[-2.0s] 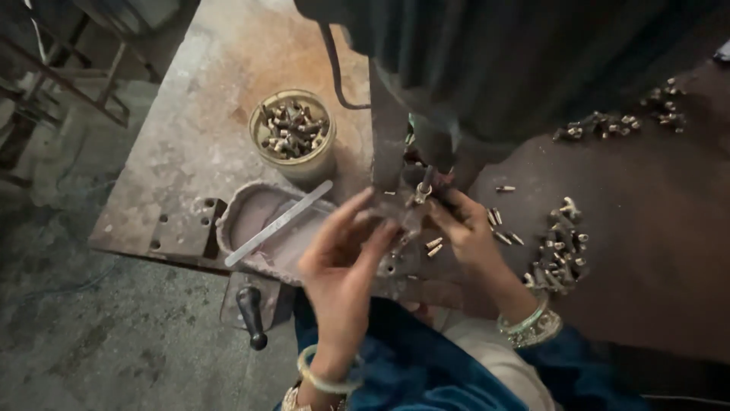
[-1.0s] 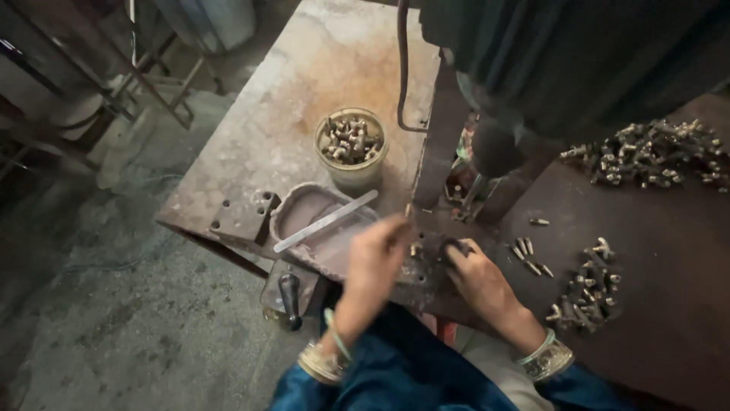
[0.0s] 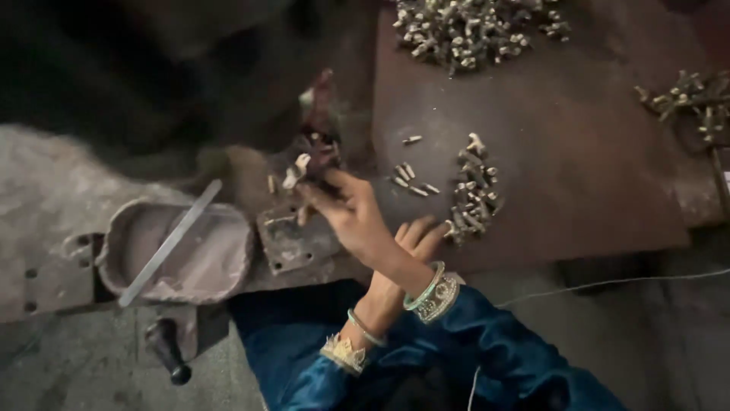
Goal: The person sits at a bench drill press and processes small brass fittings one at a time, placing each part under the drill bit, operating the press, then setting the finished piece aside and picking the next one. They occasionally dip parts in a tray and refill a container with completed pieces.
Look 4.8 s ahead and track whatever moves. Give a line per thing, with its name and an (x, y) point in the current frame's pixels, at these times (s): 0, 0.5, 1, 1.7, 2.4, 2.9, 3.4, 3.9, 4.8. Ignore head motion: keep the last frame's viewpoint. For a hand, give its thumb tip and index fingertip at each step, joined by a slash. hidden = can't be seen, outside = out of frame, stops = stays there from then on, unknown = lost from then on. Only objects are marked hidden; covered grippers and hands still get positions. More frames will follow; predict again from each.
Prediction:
dark gripping rag: (323, 177) (330, 172) (325, 169) (317, 164) (324, 180) (321, 173) (328, 192) (323, 196) (329, 193)
small brass valve fitting: (297, 171) (311, 169) (303, 177) (285, 193) (292, 205) (287, 204) (272, 212) (246, 224) (273, 216)
small brass valve fitting: hidden hidden hidden (335, 271) (315, 262) (297, 254) stops
left hand: (431, 263)/(440, 236) (468, 249)/(473, 228) (410, 244)/(405, 229) (341, 290)/(342, 262) (321, 283)/(328, 254) (354, 251)/(353, 244) (215, 303)/(220, 287) (217, 290)/(217, 286) (294, 298)/(283, 291)
right hand: (304, 189)/(294, 182) (313, 185)/(303, 178) (306, 183)/(300, 169) (307, 185)/(294, 179) (314, 187)/(300, 174) (310, 188)/(296, 180) (308, 200)/(299, 190) (311, 200)/(302, 195) (315, 196)/(311, 192)

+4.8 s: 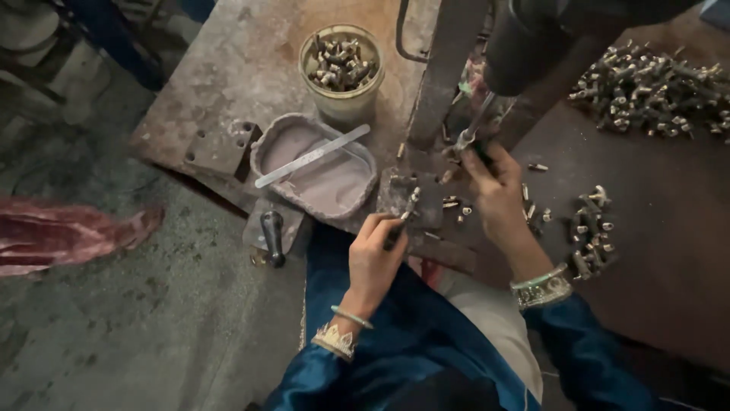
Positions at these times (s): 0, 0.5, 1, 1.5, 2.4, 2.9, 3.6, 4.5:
round yellowish plastic jar: (341, 73) (341, 73) (341, 73) (341, 73) (341, 73) (352, 72) outside hidden
dark gripping rag: (482, 153) (480, 149) (482, 154) (474, 203) (502, 212) (453, 199) (517, 212) (468, 188)
small brass valve fitting: (464, 140) (463, 133) (464, 140) (456, 194) (478, 204) hidden hidden hidden
small brass valve fitting: (413, 200) hidden hidden hidden hidden hidden hidden (443, 187)
left hand: (405, 231)/(401, 220) (405, 203)/(408, 179) (415, 202)/(408, 176) (404, 206)/(419, 179) (441, 177)/(442, 177) (336, 24)/(329, 22) (376, 10)/outside (468, 189)/(461, 167)
right hand: (469, 151)/(464, 146) (467, 147)/(459, 141) (465, 159)/(456, 148) (461, 214)/(456, 200) (482, 223)/(483, 208) (451, 228)/(447, 210) (513, 238)/(514, 227) (454, 203)/(461, 175)

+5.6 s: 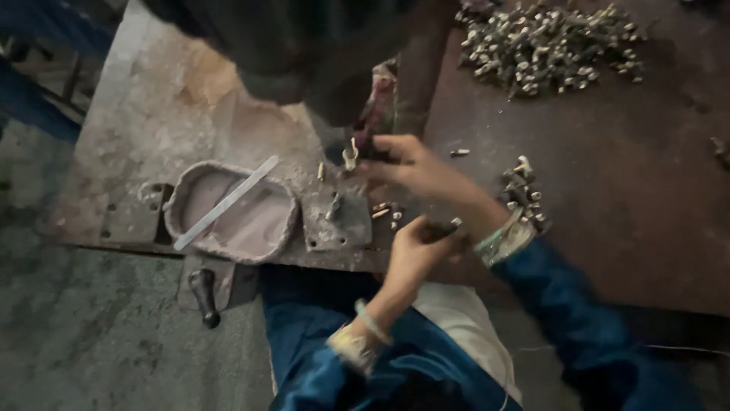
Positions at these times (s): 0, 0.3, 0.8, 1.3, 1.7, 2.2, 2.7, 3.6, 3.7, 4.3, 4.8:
dark gripping rag: (371, 147) (366, 142) (366, 153) (366, 155) (372, 168) (371, 179) (370, 170) (371, 169) (371, 175) (376, 172) (377, 176)
small brass valve fitting: (350, 155) (346, 153) (347, 163) (342, 156) (353, 162) (353, 171) (353, 159) (353, 161) stops
small brass valve fitting: (445, 228) (378, 258) (358, 247) (338, 236) stops
left hand: (454, 236)/(450, 227) (375, 262)/(386, 253) (336, 253)/(347, 216) (385, 235)/(382, 229) (333, 296)/(330, 276) (305, 304)/(304, 293) (257, 257)/(257, 249) (312, 271)/(310, 261) (318, 274)/(314, 265) (330, 223)/(318, 214) (325, 248)/(313, 226)
right hand: (362, 161)/(348, 151) (360, 164)/(342, 158) (357, 174)/(340, 163) (350, 175)/(339, 163) (352, 178)/(344, 168) (356, 177)/(350, 169) (359, 179)/(352, 169) stops

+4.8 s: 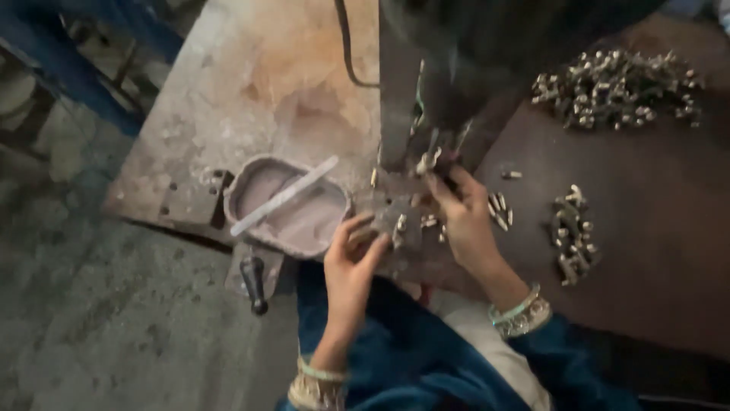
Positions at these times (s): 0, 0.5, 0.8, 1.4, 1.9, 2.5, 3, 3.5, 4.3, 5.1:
dark gripping rag: (447, 175) (441, 203) (478, 195) (435, 189) (449, 153) (437, 153) (440, 148) (452, 162) (443, 182) (441, 180)
small brass valve fitting: (428, 162) (421, 197) hidden hidden hidden hidden hidden hidden hidden hidden
small brass valve fitting: (399, 228) (399, 228) (399, 228) (417, 184) (426, 156) (416, 158) (418, 148) (427, 162) (425, 172) (423, 169)
small brass valve fitting: hidden hidden hidden hidden hidden (427, 255) (404, 217) (393, 232) stops
left hand: (385, 238)/(375, 216) (393, 207)/(404, 181) (376, 219)/(377, 194) (416, 204)/(409, 178) (414, 215)/(409, 191) (430, 259)/(428, 244) (402, 245)/(418, 215) (454, 260)/(457, 253) (312, 244)/(317, 238) (374, 261)/(371, 248)
right hand: (433, 176)/(424, 166) (437, 208)/(431, 191) (466, 219)/(465, 201) (424, 202)/(417, 186) (442, 165)/(435, 160) (428, 166)/(412, 154) (433, 162)/(424, 152) (434, 174)/(422, 163) (428, 179)/(421, 169) (427, 182)/(421, 175)

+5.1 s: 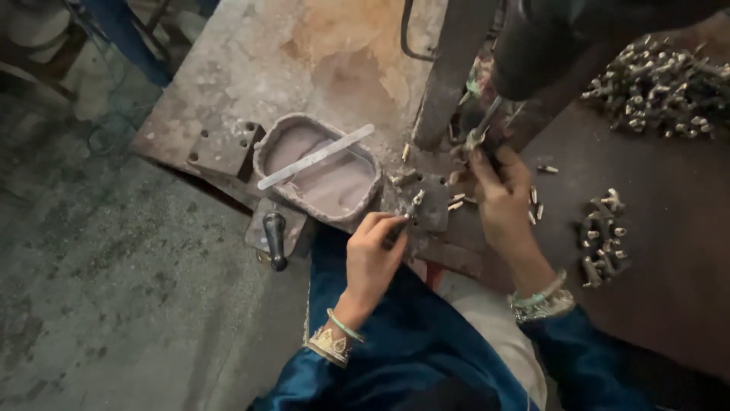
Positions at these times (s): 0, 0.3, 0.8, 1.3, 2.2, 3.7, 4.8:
dark gripping rag: (492, 153) (491, 153) (489, 156) (487, 156) (514, 186) (495, 155) (489, 133)
small brass valve fitting: (415, 203) (415, 203) (415, 203) (415, 203) (415, 203) (485, 137) (473, 133)
left hand: (405, 231)/(403, 217) (422, 219)/(415, 207) (417, 198)/(413, 175) (411, 210)/(406, 186) (405, 197)/(422, 164) (452, 121)/(449, 90) (416, 172)/(424, 155)
right hand: (477, 154)/(469, 146) (478, 151)/(470, 143) (475, 155)/(466, 147) (476, 157)/(467, 147) (504, 192)/(502, 179) (480, 151)/(477, 137) (479, 148)/(464, 137)

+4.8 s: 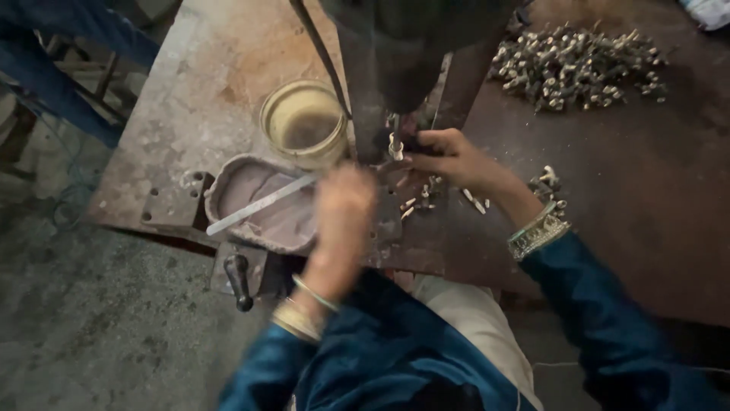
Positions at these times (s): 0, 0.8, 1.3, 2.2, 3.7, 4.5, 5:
dark gripping rag: (416, 143) (426, 146) (421, 160) (417, 160) (418, 156) (415, 221) (575, 168)
small brass valve fitting: (396, 146) (404, 147) (406, 151) (401, 153) (399, 148) (396, 209) hidden
left hand: (362, 190)/(366, 173) (333, 161)/(332, 130) (367, 223)/(362, 182) (383, 229)/(373, 202) (371, 249)/(364, 228) (383, 212)/(381, 192) (355, 180)/(358, 148)
right hand: (409, 159)/(396, 151) (411, 159)/(397, 147) (408, 164)/(399, 155) (408, 165)/(399, 157) (407, 161)/(397, 153) (410, 239)/(405, 220) (544, 181)/(562, 168)

